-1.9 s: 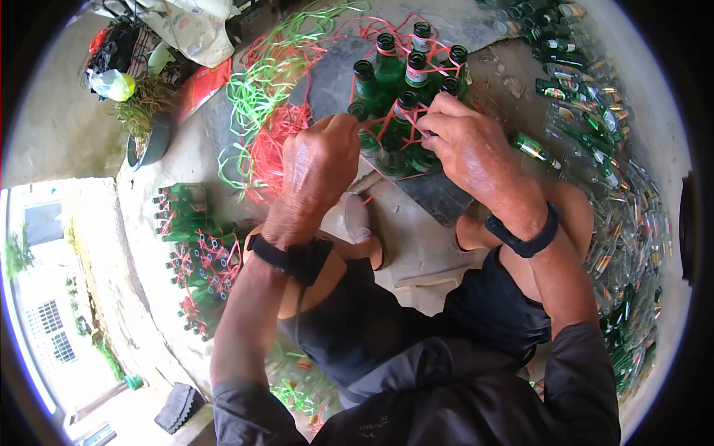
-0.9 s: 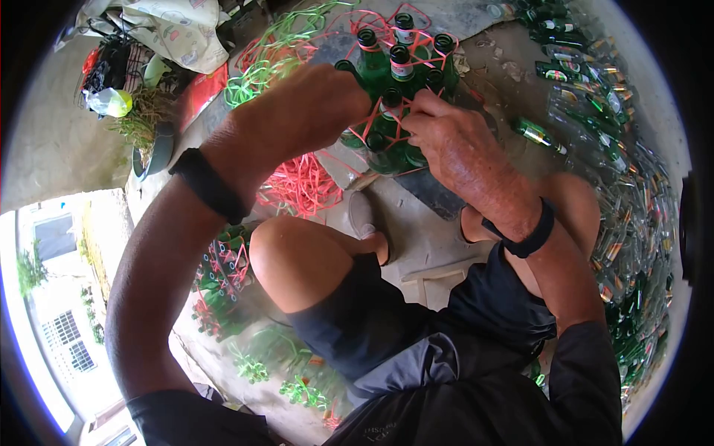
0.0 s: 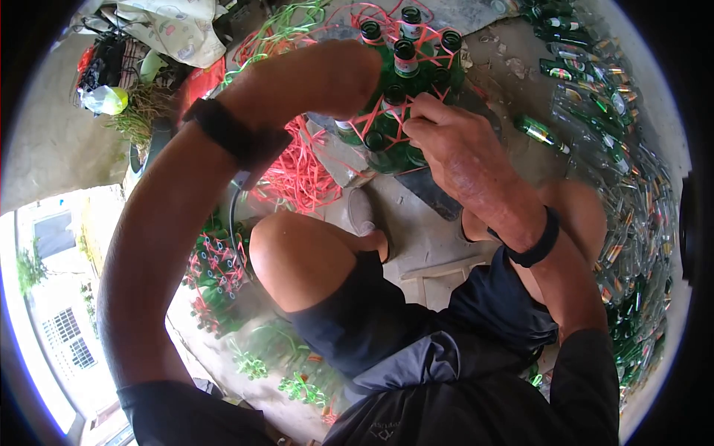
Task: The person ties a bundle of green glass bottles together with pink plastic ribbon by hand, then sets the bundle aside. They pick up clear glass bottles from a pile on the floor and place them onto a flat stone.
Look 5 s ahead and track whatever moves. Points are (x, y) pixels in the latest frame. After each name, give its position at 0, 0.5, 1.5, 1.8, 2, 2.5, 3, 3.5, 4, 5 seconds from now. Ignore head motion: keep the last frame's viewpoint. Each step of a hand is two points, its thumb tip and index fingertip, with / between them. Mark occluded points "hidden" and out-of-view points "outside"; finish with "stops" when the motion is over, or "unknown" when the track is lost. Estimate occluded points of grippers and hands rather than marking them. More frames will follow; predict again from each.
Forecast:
bundle of green glass bottles: (395, 98) (394, 99) (399, 100) (398, 101) (401, 103) (409, 107) (404, 111) (404, 107) (400, 104) (390, 105)
pink plastic ribbon: (374, 114) (371, 113) (376, 113) (376, 114) (380, 119) (389, 134) (389, 137) (408, 136) (426, 136) (416, 129)
left hand: (354, 95)/(348, 94) (352, 98)/(347, 92) (337, 93)/(331, 96) (331, 93)/(335, 104) (340, 106)/(344, 115) (400, 138)/(407, 147) (402, 141)/(408, 152) (417, 138)/(426, 143) (434, 142)/(441, 141) (417, 132)/(415, 143)
right hand: (421, 137)/(416, 132) (421, 141)/(415, 131) (423, 141)/(413, 121) (430, 137)/(429, 112) (442, 135)/(438, 108) (473, 83)/(467, 59) (460, 143)/(458, 112) (472, 122)/(463, 96) (484, 109)/(472, 81) (432, 130)/(424, 132)

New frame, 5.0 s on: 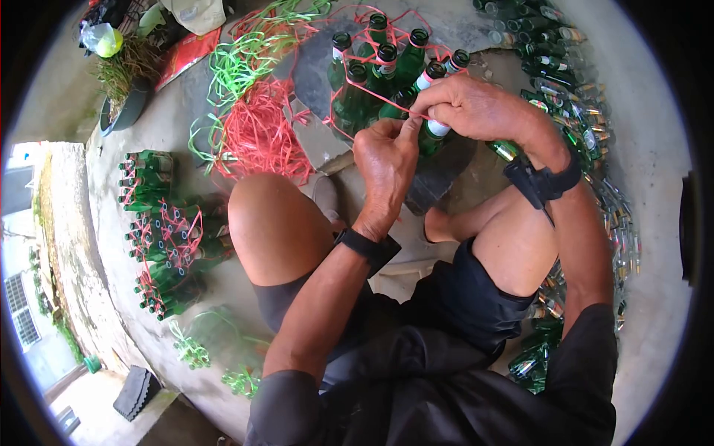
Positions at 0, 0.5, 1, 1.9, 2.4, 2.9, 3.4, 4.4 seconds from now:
pink plastic ribbon: (413, 114) (416, 114) (420, 113) (436, 106) (436, 102) (434, 103) (431, 105) (411, 116)
left hand: (413, 116)/(406, 128) (410, 118)/(405, 135) (414, 121)/(411, 139) (422, 118)/(426, 125) (422, 116)/(430, 126) (420, 114)/(431, 125) (422, 119)/(427, 127) (401, 124)/(401, 142)
right hand: (430, 114)/(420, 117) (437, 109)/(438, 112) (452, 104)/(443, 104) (465, 70)/(475, 62) (445, 53)/(451, 54) (437, 51)/(442, 51) (439, 58)/(435, 60) (437, 124)/(444, 112)

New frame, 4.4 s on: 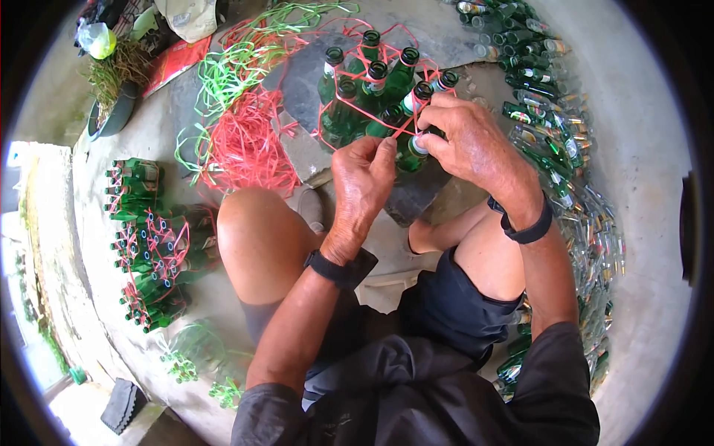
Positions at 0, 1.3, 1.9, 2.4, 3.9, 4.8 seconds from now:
bundle of green glass bottles: (385, 103) (407, 110) (409, 108) (406, 107) (398, 110) (393, 111)
pink plastic ribbon: (399, 130) (409, 125) (412, 108) (396, 121) (387, 122) (389, 123)
left hand: (389, 139)/(389, 156) (393, 115)/(383, 115) (407, 93)/(402, 87) (384, 98)/(373, 91) (364, 104)/(354, 106) (364, 116)/(362, 112)
right hand: (425, 138)/(432, 127) (426, 136)/(424, 126) (423, 141)/(417, 129) (426, 140)/(419, 127) (420, 137)/(410, 125) (420, 138)/(409, 125)

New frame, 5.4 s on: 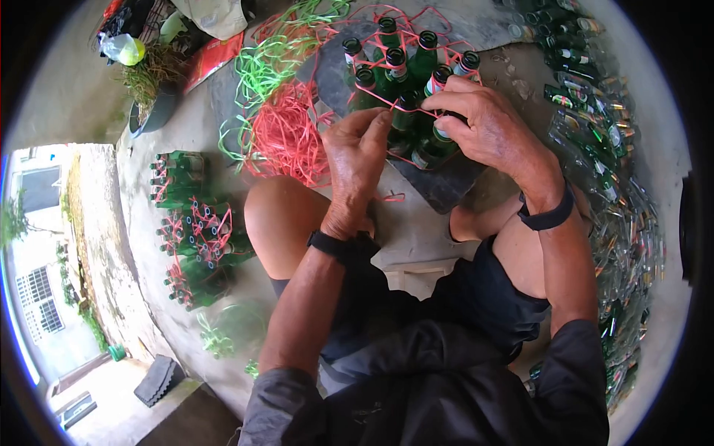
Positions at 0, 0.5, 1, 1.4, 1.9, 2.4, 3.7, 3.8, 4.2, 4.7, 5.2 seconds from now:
pink plastic ribbon: (402, 110) (397, 107) (398, 105) (395, 99) (388, 95) (396, 91) (394, 77) stops
left hand: (385, 115)/(387, 112) (384, 111)/(387, 112) (386, 107)/(387, 108) (387, 101)/(388, 103) (389, 95)/(383, 111) (387, 90)/(385, 109) (382, 89)/(389, 94) (381, 88)/(391, 94) (381, 88)/(392, 94) (384, 88)/(398, 98) (376, 93)/(395, 107)
right hand: (442, 119)/(431, 107) (442, 120)/(430, 104) (441, 86)/(427, 74) (422, 81)/(391, 91) (432, 86)/(398, 97) (423, 79)/(416, 78) (410, 37)/(419, 33) (408, 36)/(417, 33) (395, 35)/(402, 32) (389, 36)/(389, 33) (393, 38)/(388, 41)

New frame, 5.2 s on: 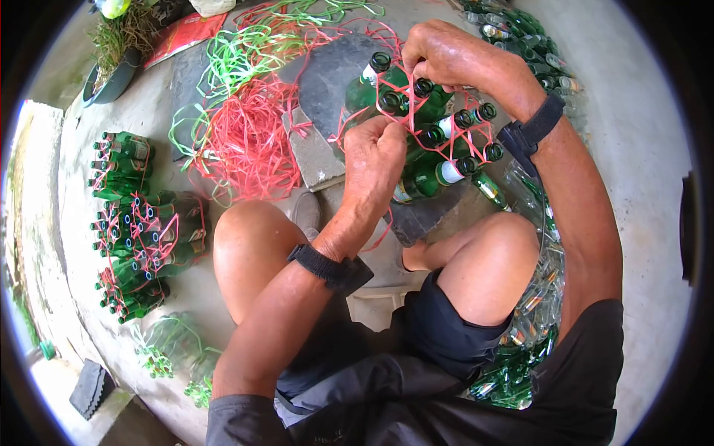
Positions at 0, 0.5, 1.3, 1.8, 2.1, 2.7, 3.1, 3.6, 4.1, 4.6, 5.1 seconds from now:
bundle of green glass bottles: (417, 125) (417, 126) (416, 128) (420, 129) (422, 129) (420, 131) (424, 133) (431, 138) (430, 141) (435, 149) (445, 154)
pink plastic ribbon: (411, 111) (411, 106) (408, 107) (408, 118) (405, 124) (400, 124) (400, 123) (404, 129) (409, 135) (418, 161) (422, 168)
left hand: (393, 123)/(407, 143) (409, 118)/(412, 138) (401, 121)/(404, 139) (397, 121)/(394, 145) (395, 123)/(392, 144) (385, 130)/(382, 143) (385, 129)/(378, 144) (388, 131)/(380, 146) (391, 137)/(384, 155) (419, 168)/(411, 183) (416, 181)/(410, 197)
right hand: (421, 69)/(414, 69) (422, 71)/(420, 74) (426, 73)/(428, 77) (438, 82)/(424, 76) (421, 144)/(431, 129) (424, 141)/(433, 132) (424, 147)/(427, 127) (452, 181)/(472, 167) (456, 168)/(472, 152) (488, 162)/(495, 142) (474, 177)/(475, 183)

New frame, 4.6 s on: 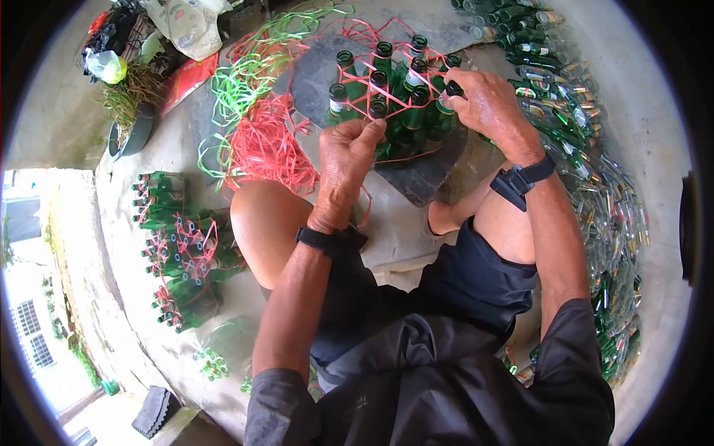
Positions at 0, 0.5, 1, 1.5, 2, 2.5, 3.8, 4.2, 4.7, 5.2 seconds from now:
pink plastic ribbon: (379, 116) (381, 120) (388, 144) (392, 130) (394, 125) (392, 122) (381, 85) (379, 91) stops
left hand: (381, 121)/(382, 137) (376, 130)/(382, 147) (394, 157)/(397, 169) (368, 126)/(369, 106) (382, 119)/(383, 101) (380, 120)/(383, 105) (383, 101)/(381, 98) stops
right hand: (451, 99)/(451, 80) (423, 110)/(432, 117) (386, 136)/(389, 151) (391, 133)/(398, 143) (391, 131)/(400, 144) (392, 123)/(407, 140) (402, 69)/(404, 70) (396, 82)/(397, 85) (397, 88)/(394, 87) (396, 91)/(389, 89)

